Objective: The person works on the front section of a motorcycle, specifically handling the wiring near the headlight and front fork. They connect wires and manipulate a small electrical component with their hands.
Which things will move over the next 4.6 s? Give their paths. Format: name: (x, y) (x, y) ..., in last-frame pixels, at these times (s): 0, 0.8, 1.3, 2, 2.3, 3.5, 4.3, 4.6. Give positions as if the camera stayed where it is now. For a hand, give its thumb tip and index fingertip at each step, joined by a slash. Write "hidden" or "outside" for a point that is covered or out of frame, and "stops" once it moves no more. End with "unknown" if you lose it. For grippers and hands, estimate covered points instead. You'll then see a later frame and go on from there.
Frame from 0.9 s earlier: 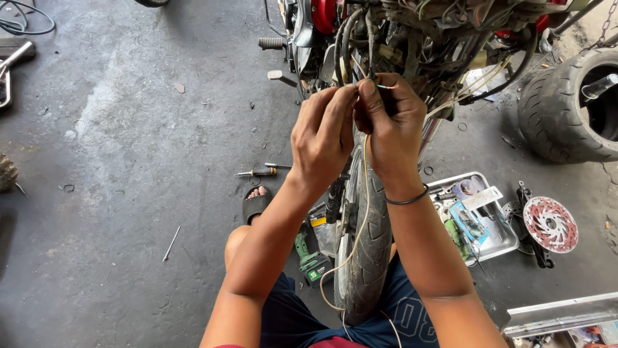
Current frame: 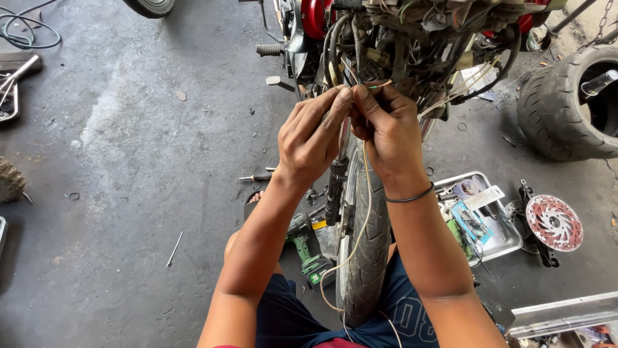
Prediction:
long cream wire: (363, 227) (358, 223) (362, 224) (368, 229) (371, 231) (371, 230) (373, 230) (386, 235)
short green harness wire: (372, 87) (364, 89) (364, 85) (357, 85) (352, 87) (353, 84) (356, 87) (360, 99)
left hand: (342, 109)/(355, 94) (338, 107)/(338, 91) (344, 107)/(341, 100) (329, 111)/(337, 96) (333, 104)/(334, 97) (330, 106)/(333, 98) (335, 105)/(339, 105) (339, 100)/(349, 111)
right hand: (358, 90)/(354, 99) (352, 90)/(346, 97) (352, 88)/(349, 102) (346, 88)/(344, 105) (342, 89)/(342, 105) (343, 89)/(343, 106) (347, 90)/(348, 106) (367, 107)/(359, 115)

